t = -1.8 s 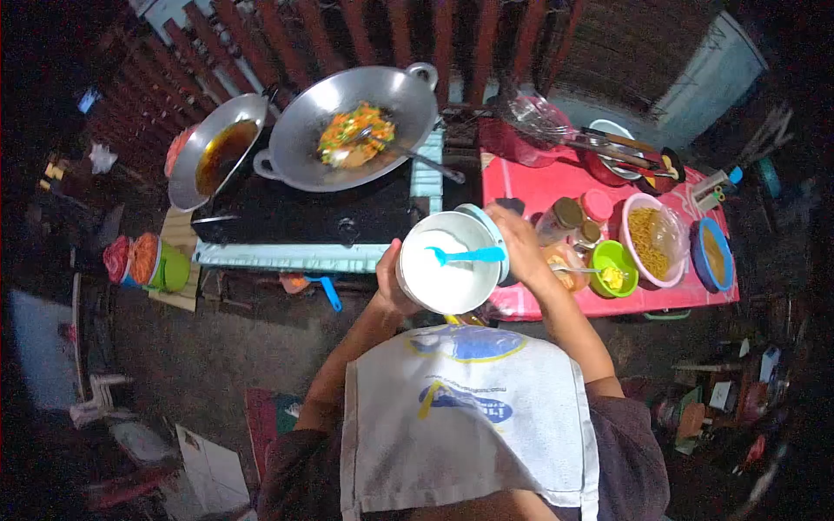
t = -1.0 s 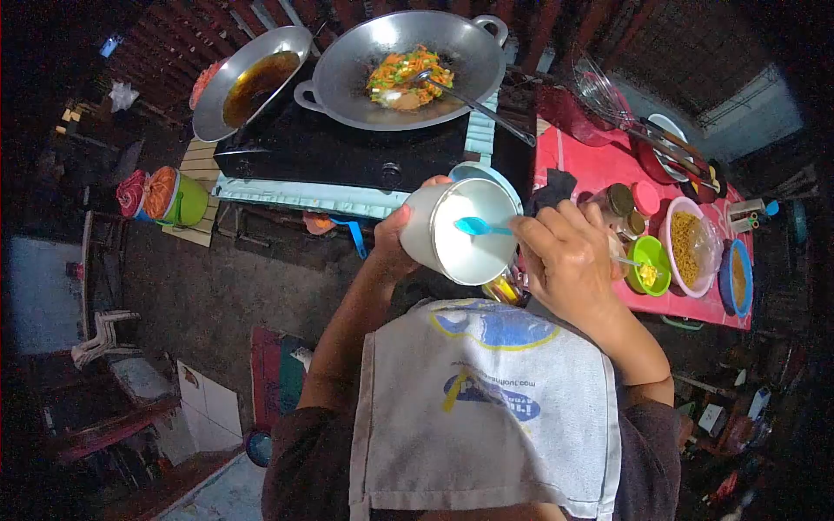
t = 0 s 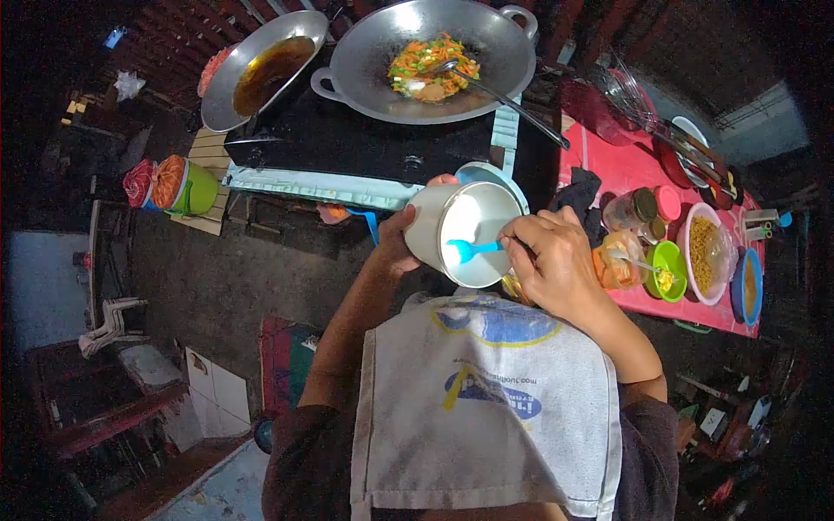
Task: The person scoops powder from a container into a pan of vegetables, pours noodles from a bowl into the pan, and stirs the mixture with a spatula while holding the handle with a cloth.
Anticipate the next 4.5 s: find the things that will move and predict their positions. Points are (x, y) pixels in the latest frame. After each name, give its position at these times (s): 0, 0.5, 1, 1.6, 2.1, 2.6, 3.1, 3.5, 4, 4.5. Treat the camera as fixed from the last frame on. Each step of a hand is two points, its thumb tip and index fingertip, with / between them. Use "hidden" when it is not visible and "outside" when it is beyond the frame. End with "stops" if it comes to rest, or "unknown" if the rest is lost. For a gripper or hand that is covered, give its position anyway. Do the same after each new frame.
white plastic container: (465, 233) (413, 211) (357, 194) (353, 189) (355, 197) (347, 197) (343, 210) (355, 197) (415, 206) (487, 219)
light blue container lid: (493, 176) (431, 156) (374, 151) (361, 139) (365, 145) (356, 149) (358, 168) (367, 153) (449, 172) (517, 168)
blue plastic spoon: (476, 249) (447, 210) (423, 60) (351, 172) (357, 201) (378, 180) (424, 59) (359, 150) (423, 200) (492, 212)
left hand: (410, 208)/(454, 179) (353, 197)/(401, 170) (303, 195)/(340, 170) (298, 184)/(342, 156) (302, 187)/(341, 161) (296, 193)/(338, 168) (292, 216)/(336, 192) (302, 199)/(347, 176) (374, 185)/(418, 178) (431, 181)/(482, 180)
right hand: (515, 245)/(516, 242) (481, 196)/(480, 197) (456, 72)/(441, 60) (389, 176)/(378, 168) (385, 191)/(386, 189) (396, 166)/(398, 171) (456, 61)/(449, 54) (397, 137)/(392, 131) (471, 151)/(453, 150) (536, 207)/(541, 185)

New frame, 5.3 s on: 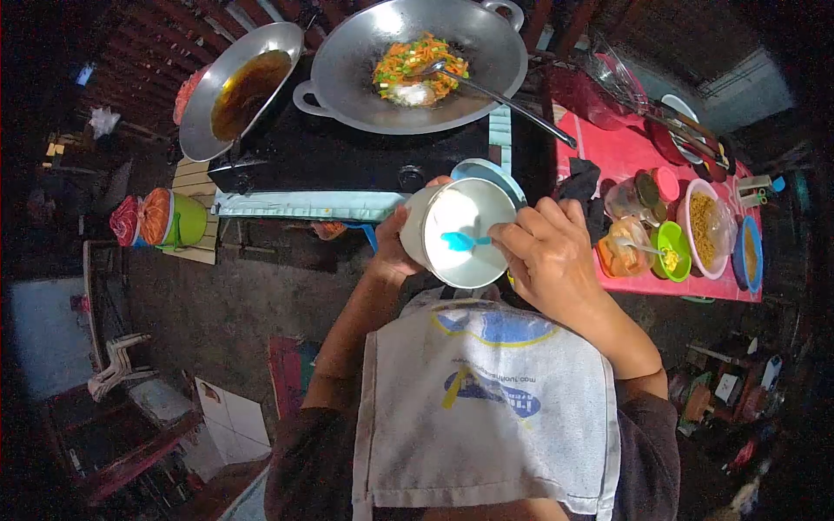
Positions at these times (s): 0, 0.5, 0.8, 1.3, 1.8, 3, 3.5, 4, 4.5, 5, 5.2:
white plastic container: (460, 232) (443, 225) (439, 220) (420, 211) (388, 205) (542, 215) (587, 241) (688, 169) (631, 160) stops
light blue container lid: (489, 172) (466, 163) (459, 157) (431, 149) (399, 156) (596, 207) (636, 234) (722, 167) (642, 151) (640, 157) (640, 157)
blue plastic spoon: (469, 241) (441, 233) (434, 224) (428, 205) (434, 48) hidden hidden hidden hidden hidden hidden
metal spatula: (500, 99) (500, 99) (500, 99) (500, 99) (500, 99) (500, 99) (500, 99) (500, 99) (500, 99) (478, 85) (506, 120)
left hand: (398, 205)/(451, 184) (379, 201)/(429, 173) (376, 196)/(426, 168) (356, 194)/(403, 168) (326, 203)/(371, 177) (506, 175)/(551, 183) (566, 205)/(597, 219) (641, 190)/(643, 192) (553, 349)/(558, 332) (438, 328)/(438, 315) (373, 368)/(371, 358)
right hand: (514, 250)/(506, 235) (484, 241)/(477, 225) (472, 223)/(471, 213) (464, 193)/(466, 192) (479, 56)/(477, 46) (597, 199)/(600, 175) (626, 228)/(633, 210) (701, 172)/(721, 148) (633, 159)/(644, 138) (527, 111)/(517, 99) (570, 152)/(544, 128)

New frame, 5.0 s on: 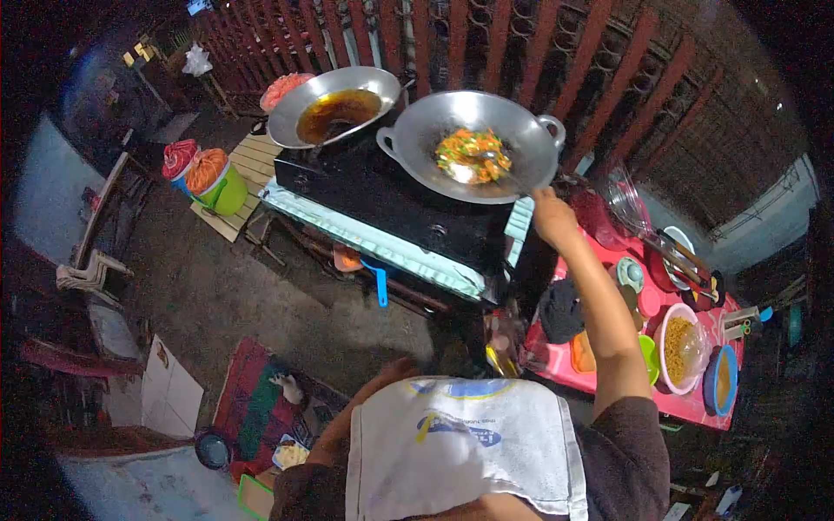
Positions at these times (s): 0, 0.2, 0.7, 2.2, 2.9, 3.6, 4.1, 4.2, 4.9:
metal spatula: (512, 180) (523, 205) (487, 171) (504, 159) (515, 159) (503, 154) (514, 149) (521, 161) (535, 118)
left hand: (408, 378)/(412, 368) (333, 397)/(334, 388) (332, 370)/(335, 365) (338, 358)/(336, 353) (317, 341)/(317, 334) (317, 329)/(316, 325) (316, 329)/(314, 323) (316, 327)/(314, 322) (319, 333)/(323, 334)
right hand: (541, 206)/(537, 196) (559, 231)/(546, 213) (509, 193)/(506, 181) (528, 153)/(534, 156) (543, 131)/(554, 127) (519, 155)/(525, 155) (540, 122)/(549, 125) (556, 133)/(563, 133) (564, 124)/(566, 119)

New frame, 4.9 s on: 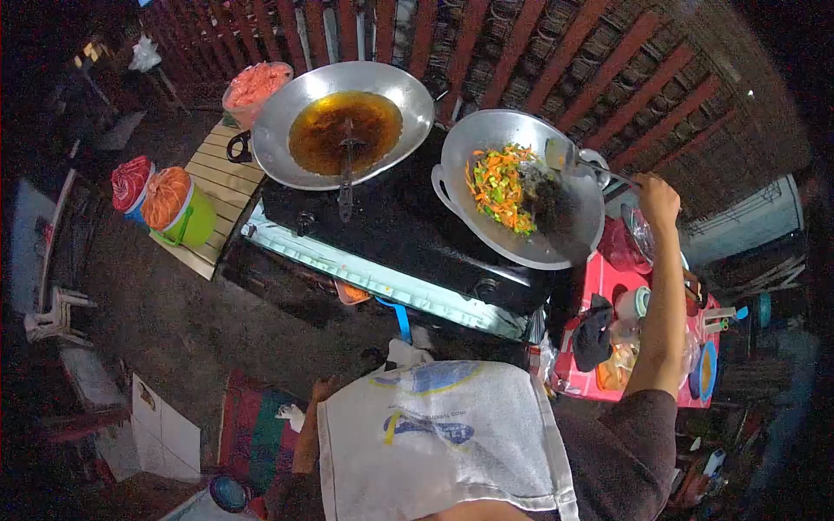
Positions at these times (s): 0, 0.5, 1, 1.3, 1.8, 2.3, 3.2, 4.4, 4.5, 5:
metal spatula: (597, 167) (581, 204) (555, 200) (542, 197) (570, 227) (533, 209) (557, 214) (536, 210) (534, 181) (571, 203)
left hand: (337, 377)/(338, 374) (354, 378)/(353, 378) (352, 370)/(359, 375) (349, 370)/(350, 375) (341, 367)/(338, 370) (339, 373)/(337, 366) (334, 363)/(336, 354) (350, 375)/(347, 370) stops
right hand: (634, 188)/(634, 181) (635, 206)/(628, 195) (599, 221)/(595, 214) (581, 224)/(580, 218) (599, 246)/(598, 246) (576, 236)/(577, 234) (585, 245)/(582, 242) (580, 228)/(576, 220) (575, 215)/(571, 205) (618, 221)/(615, 217)

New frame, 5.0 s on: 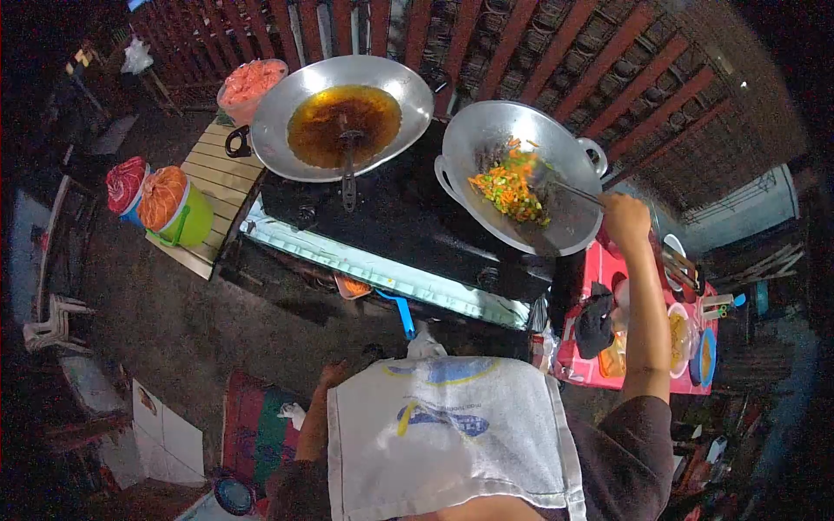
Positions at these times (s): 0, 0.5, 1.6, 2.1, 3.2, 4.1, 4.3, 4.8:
metal spatula: (571, 190) (614, 191) (568, 201) (558, 193) (542, 194) (607, 226) (572, 195) (567, 197)
right hand: (618, 207)/(614, 204) (654, 195)/(651, 185) (601, 215)/(595, 208) (593, 213)/(591, 213) (580, 215)/(579, 212) (649, 229)/(647, 227) (616, 206)/(608, 199) (609, 211)/(599, 204)

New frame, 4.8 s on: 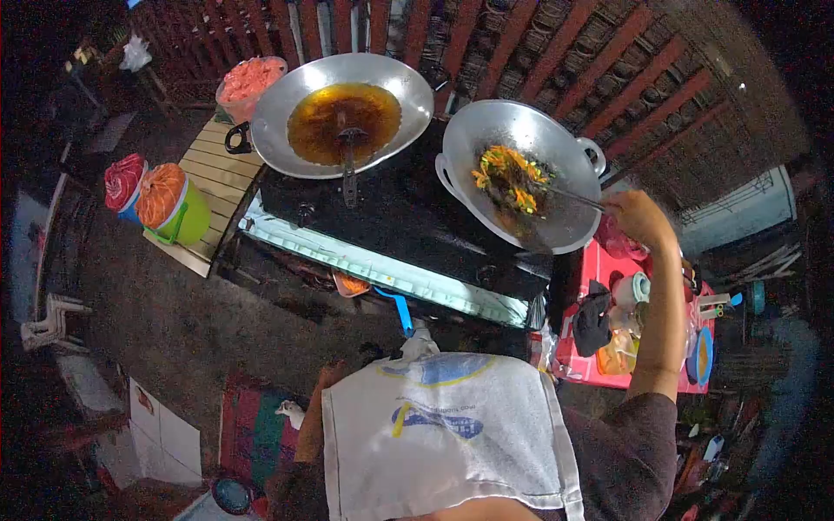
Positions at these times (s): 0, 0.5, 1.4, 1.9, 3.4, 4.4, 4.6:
metal spatula: (567, 195) (558, 198) (563, 204) (560, 193) (564, 216) stops
left hand: (347, 370)/(344, 359) (342, 379)/(340, 368) (350, 363)/(346, 351) (362, 374)/(355, 365) (398, 474)/(400, 476) (420, 475)/(418, 475) (412, 475)/(414, 473)
right hand: (608, 210)/(598, 203) (596, 211)/(589, 203) (605, 223)/(602, 219) (600, 210)/(598, 210) (484, 278)/(496, 274) stops

